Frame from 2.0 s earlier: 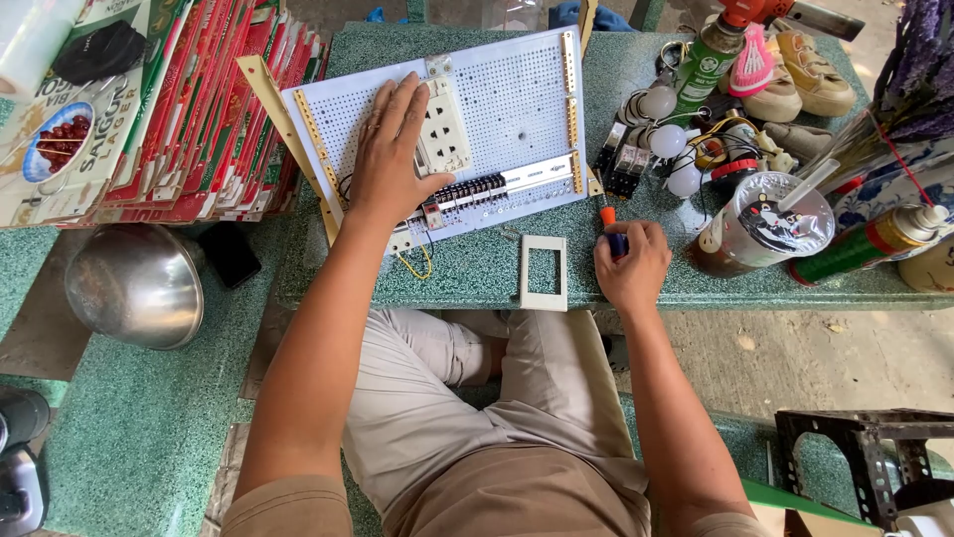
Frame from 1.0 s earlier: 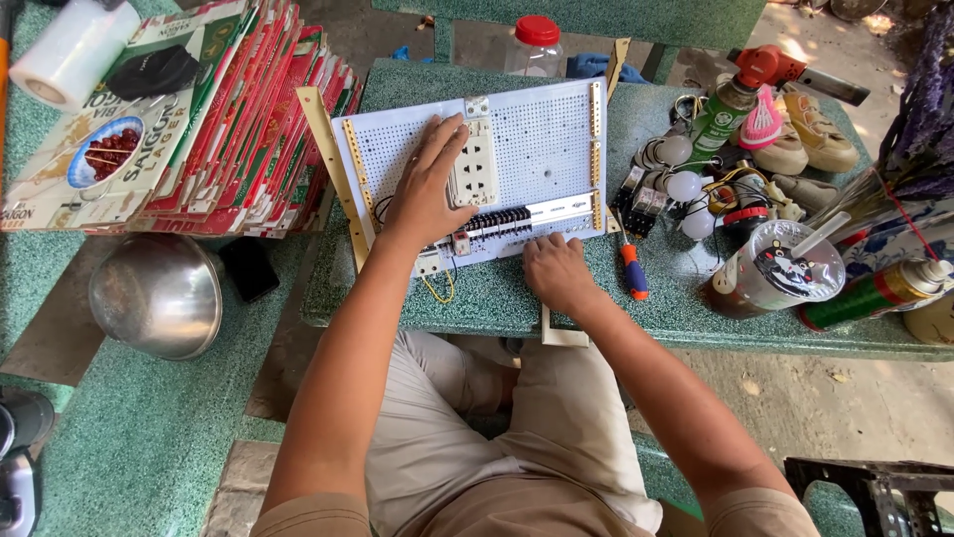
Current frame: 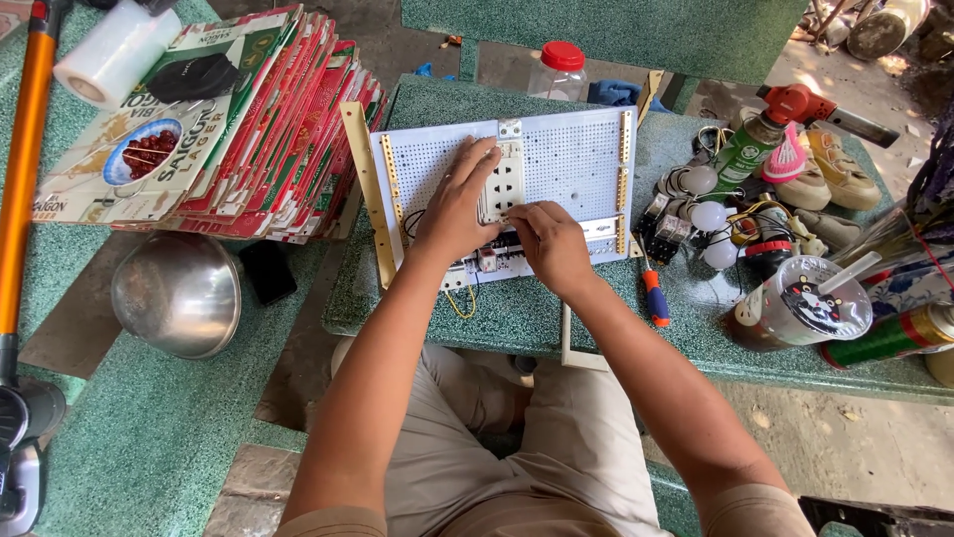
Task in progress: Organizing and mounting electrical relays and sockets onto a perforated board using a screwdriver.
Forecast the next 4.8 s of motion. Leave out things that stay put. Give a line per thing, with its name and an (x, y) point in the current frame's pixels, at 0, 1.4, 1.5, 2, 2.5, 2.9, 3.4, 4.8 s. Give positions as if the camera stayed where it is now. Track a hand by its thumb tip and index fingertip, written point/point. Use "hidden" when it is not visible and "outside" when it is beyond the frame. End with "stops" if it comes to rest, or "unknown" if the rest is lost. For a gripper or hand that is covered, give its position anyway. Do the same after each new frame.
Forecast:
right hand: (513, 217)/(509, 214) (499, 212)/(515, 216) (498, 210)/(515, 215) (501, 219)/(514, 220) (510, 223)/(518, 225) (503, 219)/(517, 227) (499, 218)/(516, 225) (528, 160)/(523, 153)

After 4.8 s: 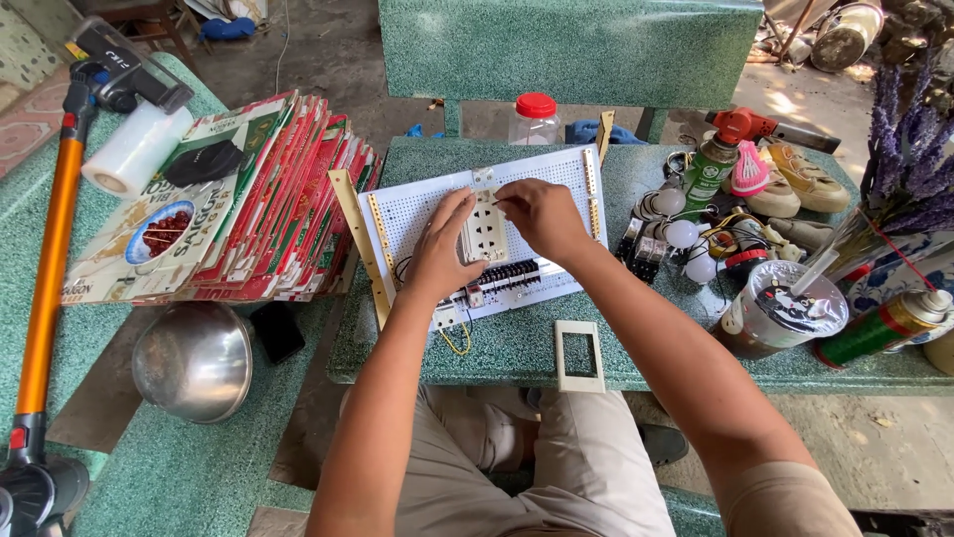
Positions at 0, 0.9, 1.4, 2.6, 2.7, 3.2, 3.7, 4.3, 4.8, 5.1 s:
orange and blue screwdriver: (640, 308) (640, 308) (640, 308) (640, 308) (640, 308) (640, 308) (646, 310) (645, 311) (647, 313) (687, 307)
left hand: (486, 264)/(475, 197) (485, 263)/(478, 198) (486, 264)/(479, 202) (487, 266)/(467, 178) (487, 266)/(468, 179) (491, 262)/(469, 183) (489, 268)/(473, 188) stops
right hand: (503, 202)/(498, 197) (486, 198)/(482, 196) (488, 203)/(485, 197) (480, 203)/(503, 210) (489, 200)/(514, 216) (654, 293)/(659, 305) (642, 330)/(656, 316) (639, 333)/(655, 315) (656, 332)/(664, 317) (695, 323)/(715, 306)

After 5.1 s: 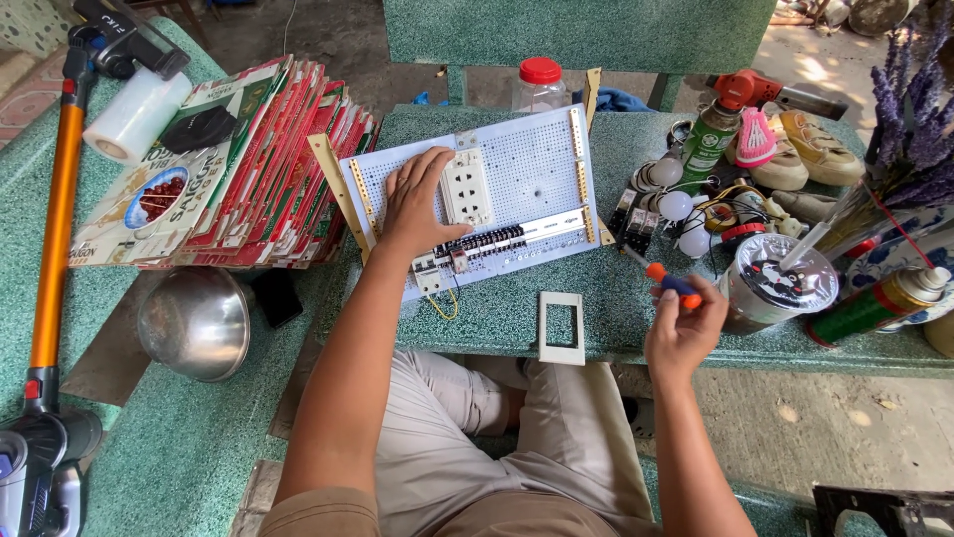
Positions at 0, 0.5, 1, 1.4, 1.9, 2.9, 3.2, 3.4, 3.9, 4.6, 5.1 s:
orange and blue screwdriver: (665, 277) (581, 191) (532, 174) (512, 175) (505, 178) (486, 166) (485, 158) (485, 159) (483, 155) (491, 161) (482, 149)
right hand: (671, 294)/(692, 277) (599, 209)/(605, 183) (540, 188)/(545, 168) (520, 189)/(523, 169) (512, 193)/(516, 172) (481, 178)/(486, 152) (468, 166)/(470, 148) (469, 160)/(469, 155) (461, 158)/(467, 159) (455, 161)/(458, 161) (463, 159)/(463, 163)

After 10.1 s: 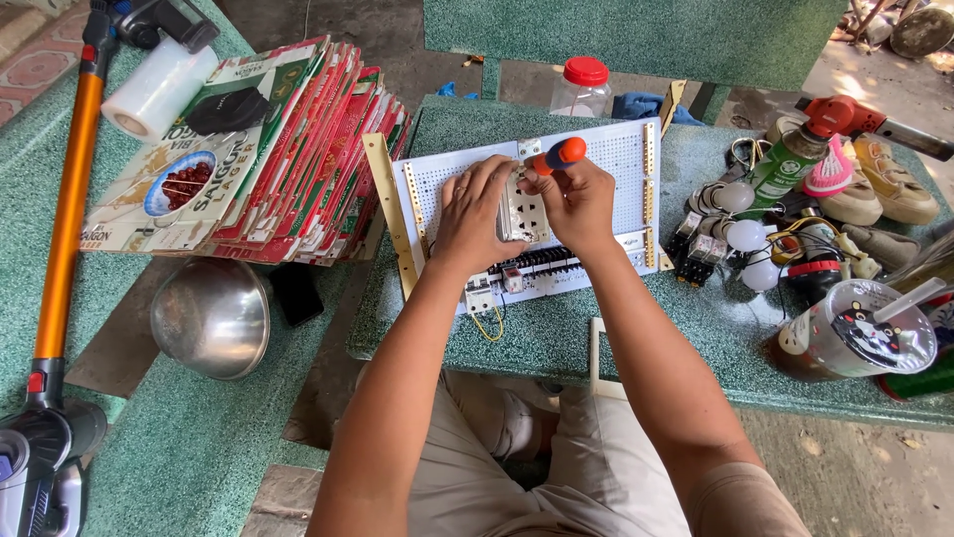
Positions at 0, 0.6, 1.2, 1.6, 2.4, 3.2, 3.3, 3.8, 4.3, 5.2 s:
orange and blue screwdriver: (553, 158) (550, 171) (568, 172) (564, 183) (554, 170) (551, 171) (548, 158) (559, 177) (553, 165) (557, 167)
right hand: (531, 169)/(532, 165) (527, 168)/(532, 171) (526, 169)/(540, 163) (517, 176)/(537, 166) (528, 171)/(533, 172) (519, 169)/(534, 168) (524, 170)/(528, 170) (515, 173)/(533, 175) (520, 171)/(525, 175) (581, 153)/(556, 128)

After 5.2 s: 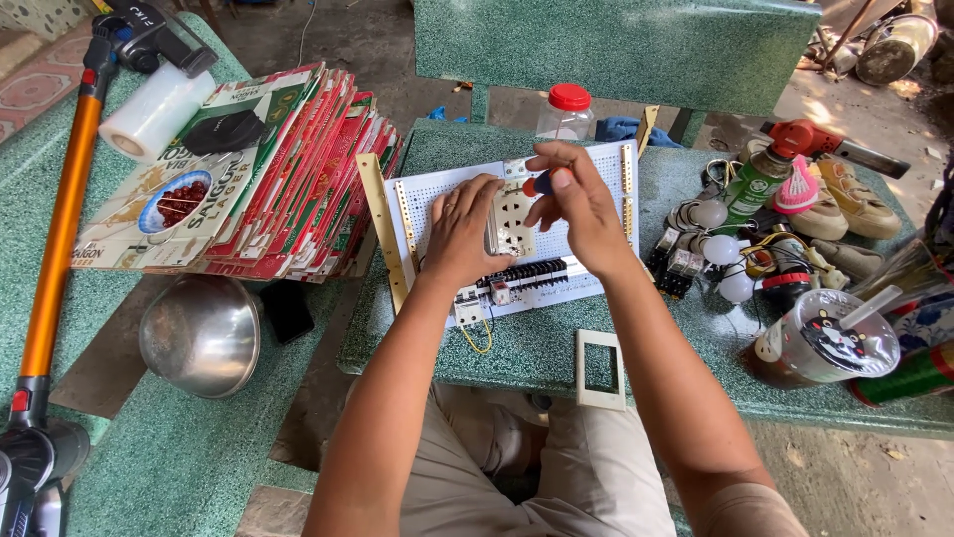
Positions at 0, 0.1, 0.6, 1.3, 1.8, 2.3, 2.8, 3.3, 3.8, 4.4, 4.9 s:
orange and blue screwdriver: (540, 185) (544, 184) (538, 191) (637, 247) (619, 343) (621, 349) (630, 346) (574, 288) (571, 287) (555, 265) (548, 262)
right hand: (561, 172)/(538, 148) (566, 179)/(546, 163) (540, 189)/(555, 186) (638, 236)/(650, 233) (643, 341)/(635, 331) (647, 347)/(638, 336) (657, 350)/(651, 335) (575, 303)/(586, 283) (572, 303)/(583, 282) (536, 269)/(546, 251) (524, 260)/(527, 255)

